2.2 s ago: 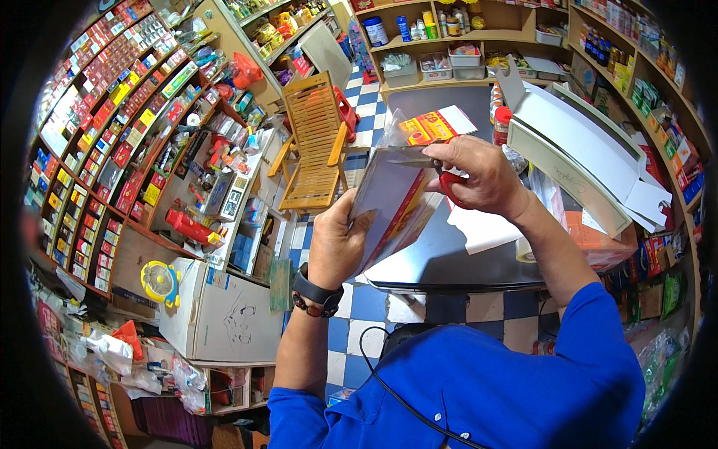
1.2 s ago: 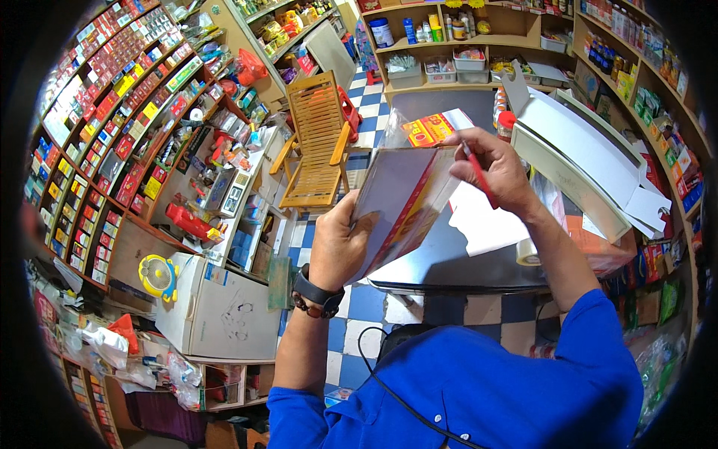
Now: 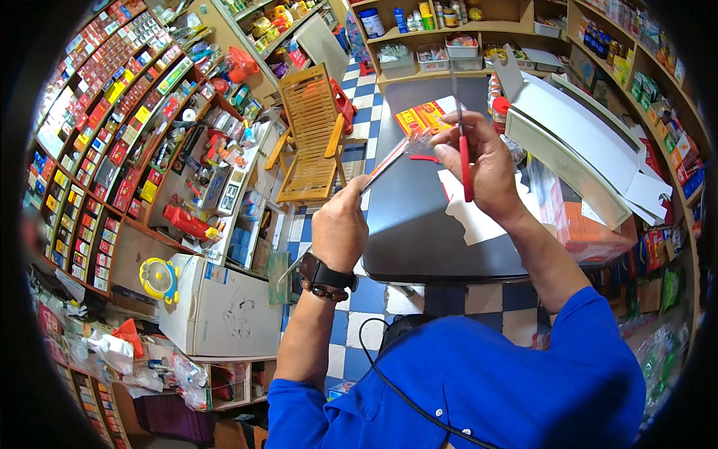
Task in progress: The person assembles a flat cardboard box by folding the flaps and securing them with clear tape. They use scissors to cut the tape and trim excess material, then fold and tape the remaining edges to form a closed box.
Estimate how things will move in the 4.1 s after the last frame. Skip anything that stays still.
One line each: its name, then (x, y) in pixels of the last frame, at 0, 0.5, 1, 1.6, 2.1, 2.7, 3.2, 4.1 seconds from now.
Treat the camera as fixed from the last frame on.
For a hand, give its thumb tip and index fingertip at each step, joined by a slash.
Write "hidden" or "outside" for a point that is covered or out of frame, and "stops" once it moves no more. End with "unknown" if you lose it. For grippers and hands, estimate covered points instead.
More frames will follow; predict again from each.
large red, yellow and white cardboard sheet: (381, 171) (387, 181) (391, 180) (377, 189) (382, 214) (381, 212) (363, 202) (377, 207)
red-handled scissors: (462, 140) (452, 180) (444, 174) (477, 162) (470, 230) (452, 223) stops
left hand: (358, 197)/(364, 177) (359, 199)/(365, 179) (367, 200)/(367, 180) (345, 203)/(348, 183) (342, 219)/(342, 199) (348, 220)/(350, 201) (347, 213)/(351, 196) (358, 214)/(362, 195)
right hand: (439, 148)/(443, 120) (438, 198)/(444, 167) (430, 198)/(432, 161) (463, 190)/(465, 144) (471, 237)/(469, 222) (386, 149)/(373, 142) (380, 175)/(378, 168) (388, 178)/(388, 171)

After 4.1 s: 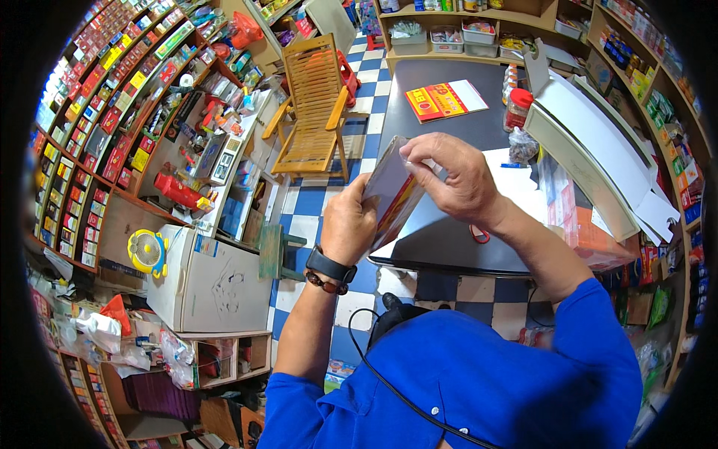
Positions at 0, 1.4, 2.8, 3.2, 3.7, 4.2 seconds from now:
large red, yellow and white cardboard sheet: (394, 193) (360, 212) (412, 230) stops
scrap of clear tape: (424, 166) (479, 148) (404, 187) (392, 192) (396, 194) (401, 200)
left hand: (371, 198)/(377, 177) (322, 230)/(322, 218) (381, 188)/(383, 170) (384, 195)/(378, 180) (386, 204)/(377, 196) (393, 219)/(389, 218)
right hand: (414, 164)/(415, 156) (489, 150)/(478, 142) (411, 184)/(408, 151) (404, 192)/(398, 163) (410, 190)/(414, 175) (416, 190)/(420, 174)

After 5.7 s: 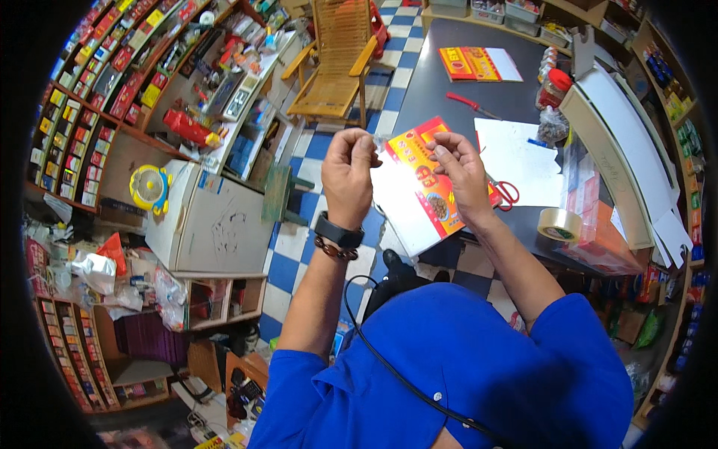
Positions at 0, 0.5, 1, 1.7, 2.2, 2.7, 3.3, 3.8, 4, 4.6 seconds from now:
large red, yellow and white cardboard sheet: (422, 186) (422, 186) (422, 186) (422, 186) (422, 186) (426, 178) (426, 178) (427, 184) (425, 186) (415, 169)
scrap of clear tape: (378, 144) (356, 148) hidden hidden hidden hidden hidden hidden hidden hidden
left hand: (367, 139)/(372, 140) (349, 152)/(349, 151) (357, 157)/(356, 158) (371, 167)/(371, 167) (367, 171)/(373, 171) (372, 172)/(378, 174) (364, 167)/(379, 167) (381, 167)/(384, 166) (384, 170)/(386, 169) (347, 142)/(353, 142)
right hand: (440, 147)/(434, 138) (362, 146)/(364, 147) (376, 173)/(381, 172) (373, 171)/(385, 174) (375, 170)/(385, 175) (382, 171)/(389, 175) (379, 175)/(387, 174) (380, 173)/(386, 171) (394, 165)/(397, 164) (439, 272)/(438, 250)

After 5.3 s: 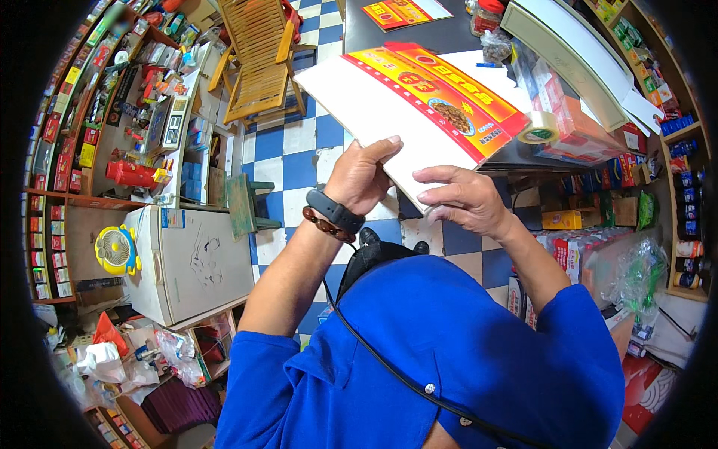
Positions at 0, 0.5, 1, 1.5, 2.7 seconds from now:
large red, yellow and white cardboard sheet: (409, 114) (415, 123) (377, 86) (392, 74) (398, 109)
left hand: (391, 133)/(392, 122) (399, 155)/(395, 139) (389, 135)/(385, 117) (367, 157)/(367, 130) (285, 158)/(288, 128)
right hand: (431, 222)/(422, 203) (424, 213)/(425, 184) (447, 211)/(464, 192) (452, 212)/(445, 213) (504, 161)/(494, 144)

